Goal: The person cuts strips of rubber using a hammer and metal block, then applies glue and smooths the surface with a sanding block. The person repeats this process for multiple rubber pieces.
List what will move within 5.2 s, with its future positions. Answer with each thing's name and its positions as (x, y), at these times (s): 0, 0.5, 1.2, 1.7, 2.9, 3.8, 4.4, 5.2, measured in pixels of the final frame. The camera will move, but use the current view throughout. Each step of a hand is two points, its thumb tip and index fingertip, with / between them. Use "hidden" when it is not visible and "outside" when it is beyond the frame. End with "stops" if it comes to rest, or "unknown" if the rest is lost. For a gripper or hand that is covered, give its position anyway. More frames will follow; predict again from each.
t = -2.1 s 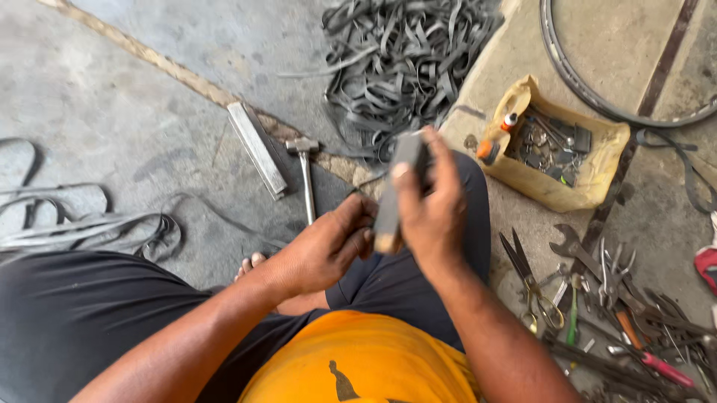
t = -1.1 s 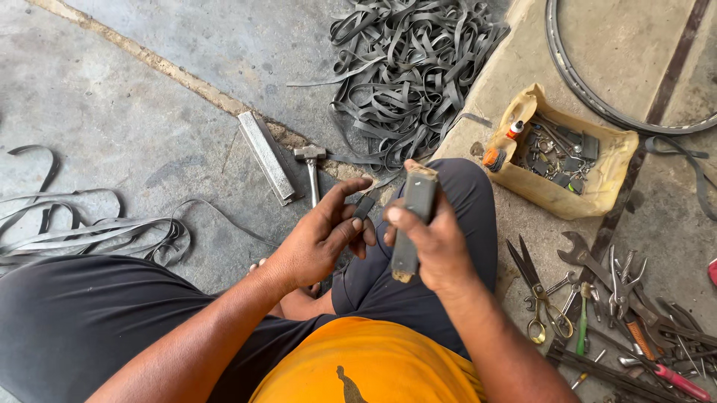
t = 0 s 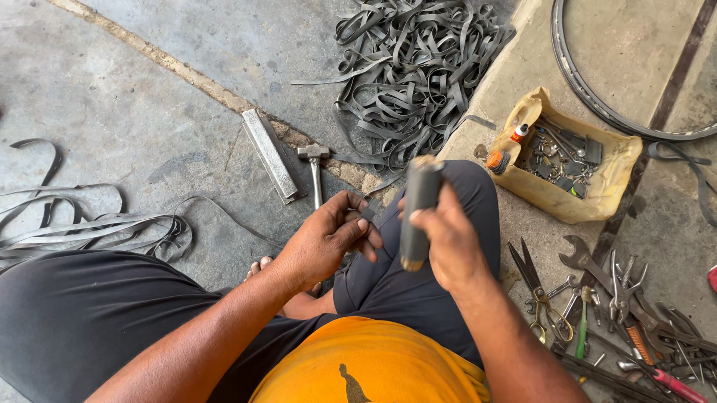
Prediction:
gray sanding block: (419, 214) (386, 235) (414, 217) (393, 257) (430, 193) (429, 193) (378, 279) (414, 236)
left hand: (363, 218)/(370, 213) (372, 228)/(381, 215) (363, 229)/(371, 214) (362, 230)/(374, 214) (368, 233)/(381, 219) (369, 234)/(380, 222) (365, 233)/(379, 222) (369, 233)/(384, 219)
right hand: (413, 213)/(419, 170) (384, 218)/(408, 175) (419, 202)/(449, 163) (396, 231)/(427, 183) (439, 173)/(472, 142) (438, 179)/(471, 146) (372, 251)/(404, 193) (422, 216)/(454, 172)

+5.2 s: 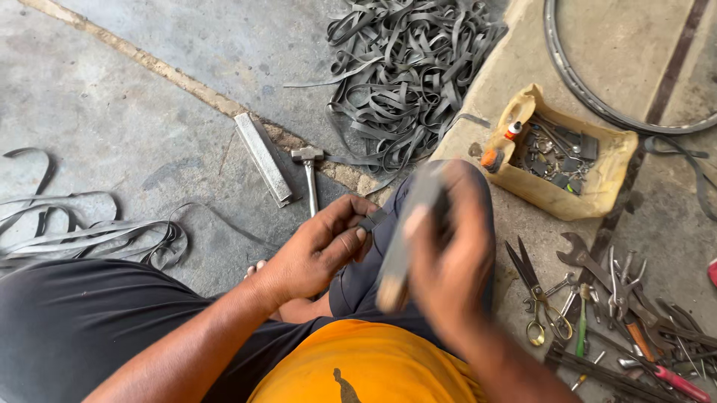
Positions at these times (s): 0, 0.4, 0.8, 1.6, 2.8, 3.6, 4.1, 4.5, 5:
gray sanding block: (409, 237) (426, 212) (427, 210) (419, 194) (379, 275) (405, 252) (506, 188) (505, 211) (514, 222)
long dark rubber strip: (372, 219) (373, 220) (376, 221) (380, 235) (364, 220) (373, 226) (302, 189) (360, 217) (373, 212)
left hand: (365, 234)/(380, 220) (365, 235)/(381, 223) (369, 237)/(384, 221) (373, 244)/(379, 233) (365, 240)/(377, 228) (361, 238)/(378, 220) (301, 185)/(304, 174) (353, 209)/(360, 194) (368, 226)/(371, 184)
right hand: (416, 217)/(449, 172) (435, 186)/(468, 151) (433, 192)/(467, 155) (422, 180)/(453, 148) (372, 250)/(405, 194) (412, 229)/(444, 181) (499, 198)/(506, 159) (504, 208)/(505, 195) (422, 174)/(446, 138)

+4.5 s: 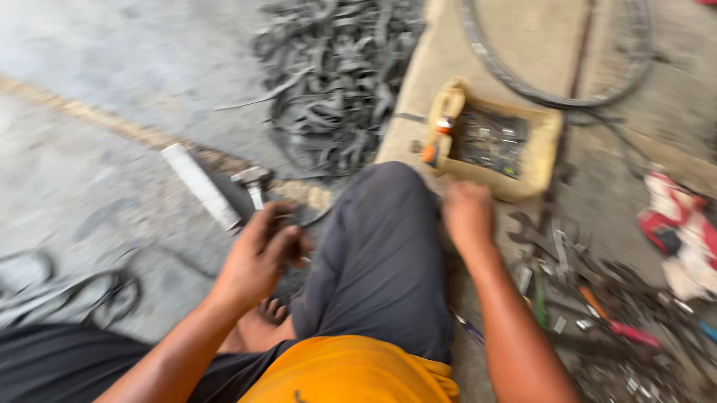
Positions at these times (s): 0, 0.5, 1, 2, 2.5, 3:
long dark rubber strip: (300, 233) (308, 227) (319, 222) (307, 217) (314, 209) (315, 222)
orange glue tube with white top: (443, 127) (443, 127) (443, 127) (439, 118) (438, 119) (305, 251)
left hand: (291, 227)/(297, 210) (305, 242)/(303, 199) (309, 241)/(304, 198) (309, 233)/(318, 247) (297, 218)/(313, 226) (304, 227)/(318, 238)
right hand: (444, 194)/(443, 182) (346, 181)/(364, 142) (325, 220)/(325, 245) (435, 119)/(445, 99) (437, 125)/(445, 120) (305, 254)/(310, 240)

